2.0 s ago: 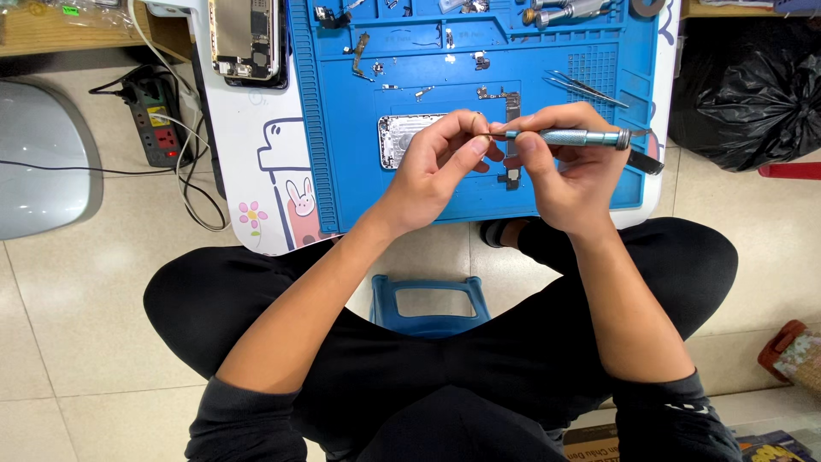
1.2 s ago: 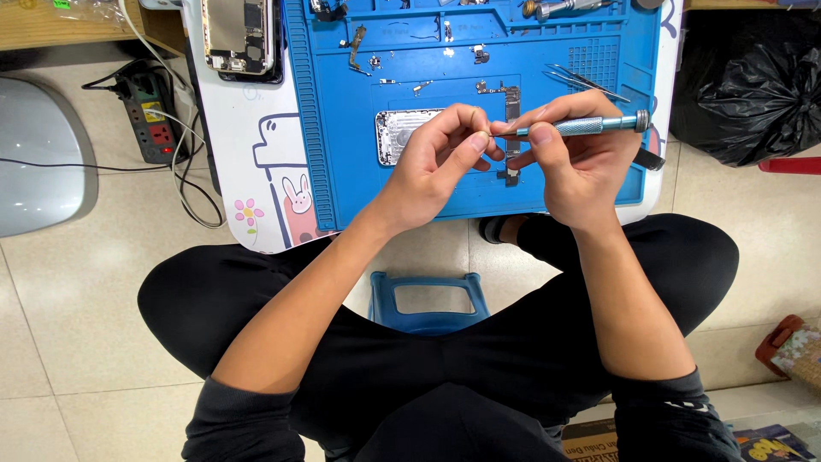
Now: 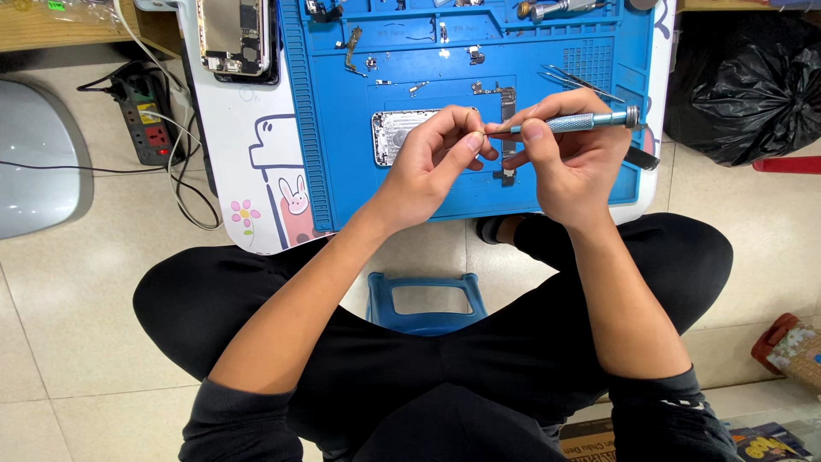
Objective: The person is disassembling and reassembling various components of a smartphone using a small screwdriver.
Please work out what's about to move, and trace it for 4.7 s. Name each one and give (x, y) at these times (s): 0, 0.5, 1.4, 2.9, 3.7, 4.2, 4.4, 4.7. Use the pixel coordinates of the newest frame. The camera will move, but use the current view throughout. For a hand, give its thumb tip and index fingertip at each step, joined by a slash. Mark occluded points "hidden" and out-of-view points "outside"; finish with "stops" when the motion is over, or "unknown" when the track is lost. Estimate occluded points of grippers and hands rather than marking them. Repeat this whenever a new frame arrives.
small blue-silver precision screwdriver: (568, 123) (571, 122) (515, 124) (499, 127) stops
left hand: (478, 138)/(484, 141) (485, 142)/(488, 135) (455, 156)/(457, 152) (447, 154)/(457, 152) (447, 154)/(456, 153) (449, 151)/(458, 150) stops
right hand: (527, 119)/(532, 119) (530, 115)/(535, 116) (486, 129)/(497, 131) (476, 133)/(486, 133) (473, 133)/(484, 133) (472, 135)/(478, 138) (474, 141)/(497, 111) (479, 128)/(490, 117)

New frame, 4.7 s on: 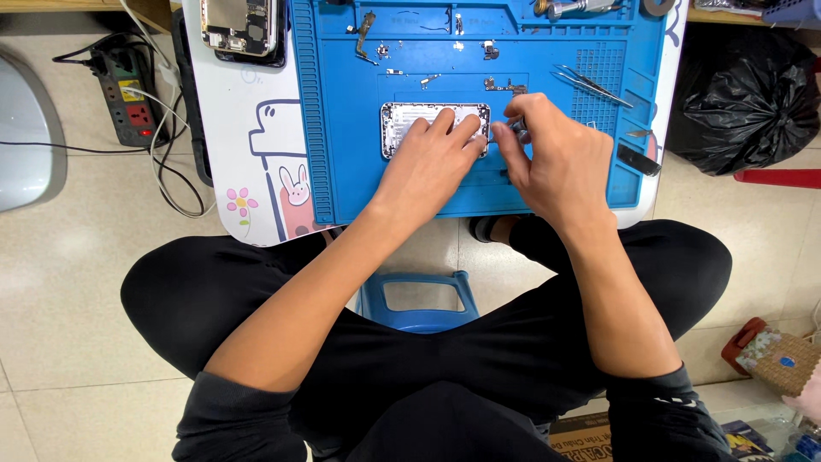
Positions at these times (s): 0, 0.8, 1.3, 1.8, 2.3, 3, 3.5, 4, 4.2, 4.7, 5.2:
small blue-silver precision screwdriver: (516, 127) (521, 138) (506, 138) (501, 143) hidden hidden hidden (498, 142) (508, 138) hidden hidden
right hand: (497, 123)/(510, 112) (511, 132)/(516, 136) (505, 141)/(518, 135) (508, 143)/(519, 144) (508, 138)/(509, 136) (495, 125)/(518, 140) (501, 140)/(527, 150) (510, 128)/(525, 143) (513, 134)/(520, 133) (494, 136)/(525, 148) (499, 134)/(527, 150)

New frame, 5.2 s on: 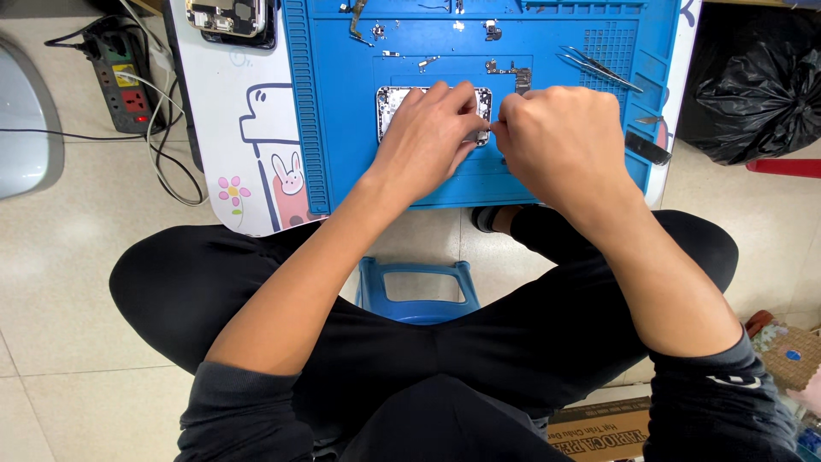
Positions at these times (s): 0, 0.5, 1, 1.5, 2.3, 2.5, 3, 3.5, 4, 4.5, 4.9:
right hand: (501, 120)/(529, 137) (496, 125)/(527, 134) (488, 121)/(523, 139) (503, 127)/(516, 130) (518, 120)/(526, 124) (511, 127)/(511, 123) (517, 128)/(519, 126) (518, 128)/(526, 129) (521, 129)/(527, 127) (520, 131)/(522, 124) (508, 127)/(513, 126)

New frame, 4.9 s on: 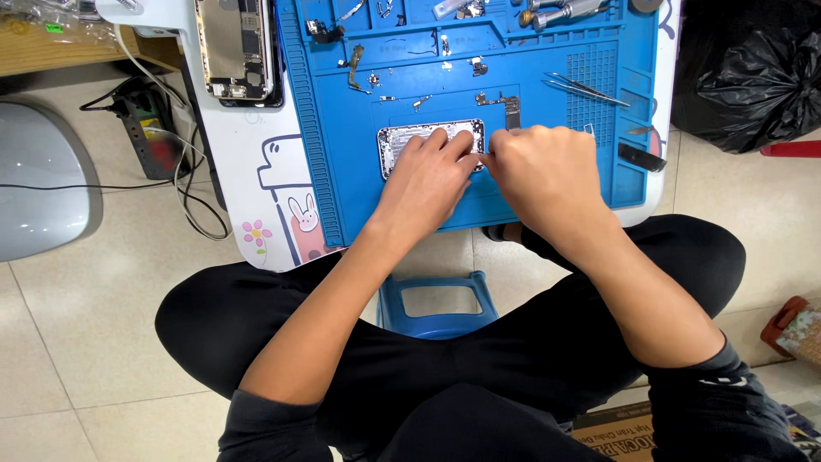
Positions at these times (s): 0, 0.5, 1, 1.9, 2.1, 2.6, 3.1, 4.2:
small blue-silver precision screwdriver: hidden hidden hidden hidden (507, 162) (546, 137) (540, 140) (530, 141)
left hand: (463, 179)/(473, 163) (465, 175)/(471, 161) (465, 177)/(471, 163) (451, 163)/(464, 164) (449, 161)/(462, 164) (449, 162)/(467, 156) (450, 163)/(472, 154) (458, 164)/(472, 150)
right hand: (502, 156)/(507, 155) (506, 152)/(516, 153) (509, 154)/(519, 153) (500, 156)/(510, 153) (505, 160)/(511, 153) (521, 134)/(535, 131) (517, 139)/(531, 135) (514, 148)/(517, 142)

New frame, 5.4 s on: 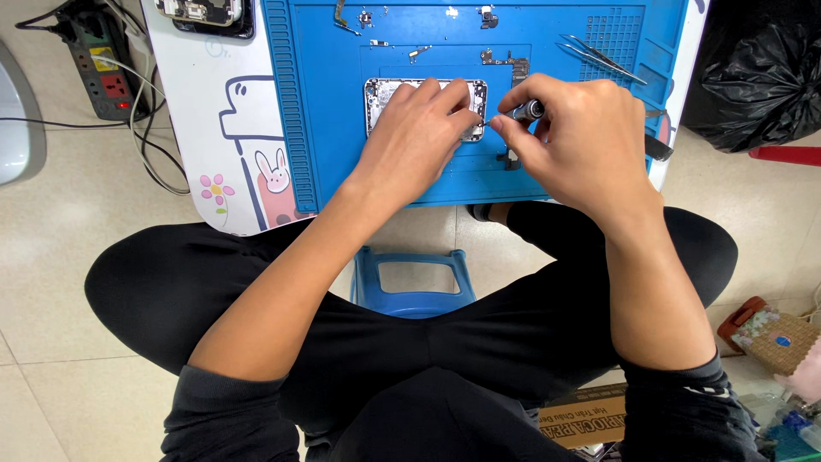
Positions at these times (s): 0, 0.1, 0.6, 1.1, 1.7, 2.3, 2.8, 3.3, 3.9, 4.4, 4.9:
small blue-silver precision screwdriver: (517, 114) (516, 113) (516, 114) (517, 113) (562, 81) (554, 84) (550, 87) (548, 88) (576, 75) (586, 70) (580, 73)
left hand: (451, 133)/(467, 124) (451, 134)/(468, 123) (451, 132)/(468, 123) (450, 132)/(470, 126) (452, 138)/(466, 124) (445, 130)/(468, 125) (450, 125)/(466, 124) (449, 126)/(463, 131) (498, 121)/(500, 97) (502, 114)/(502, 104) (501, 111)/(497, 111)
right hand: (495, 119)/(507, 115) (494, 118)/(506, 114) (495, 120)/(506, 114) (497, 118)/(508, 114) (536, 79)/(548, 80) (529, 84)/(542, 84) (526, 85)/(538, 86) (522, 87)/(535, 88) (560, 48)/(564, 70) (573, 41)/(576, 62) (564, 44)/(572, 67)

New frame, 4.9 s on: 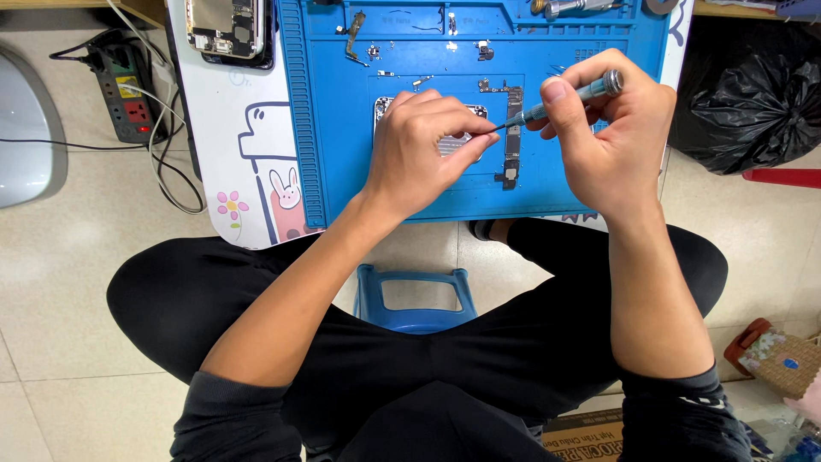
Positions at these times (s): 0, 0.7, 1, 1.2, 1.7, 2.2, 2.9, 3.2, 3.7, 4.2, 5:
small blue-silver precision screwdriver: (562, 100) (564, 101) (563, 101) (563, 100) (528, 130) (519, 131) (518, 131) (516, 130) (515, 130) (518, 129) (528, 122)
left hand: (494, 133)/(490, 134) (494, 131)/(493, 131) (497, 139)/(492, 123) (480, 148)/(478, 123) (459, 144)/(466, 145) (459, 152)/(465, 149) (460, 149)/(466, 148) (460, 155)/(464, 150) stops
right hand: (547, 76)/(555, 95) (549, 78)/(556, 95) (549, 78)/(556, 95) (549, 77)/(558, 96) (502, 126)/(516, 132) (504, 127)/(507, 126) (494, 128)/(508, 128) (492, 128)/(507, 128) (492, 128)/(506, 128) (495, 126)/(506, 126) (504, 117)/(516, 126)

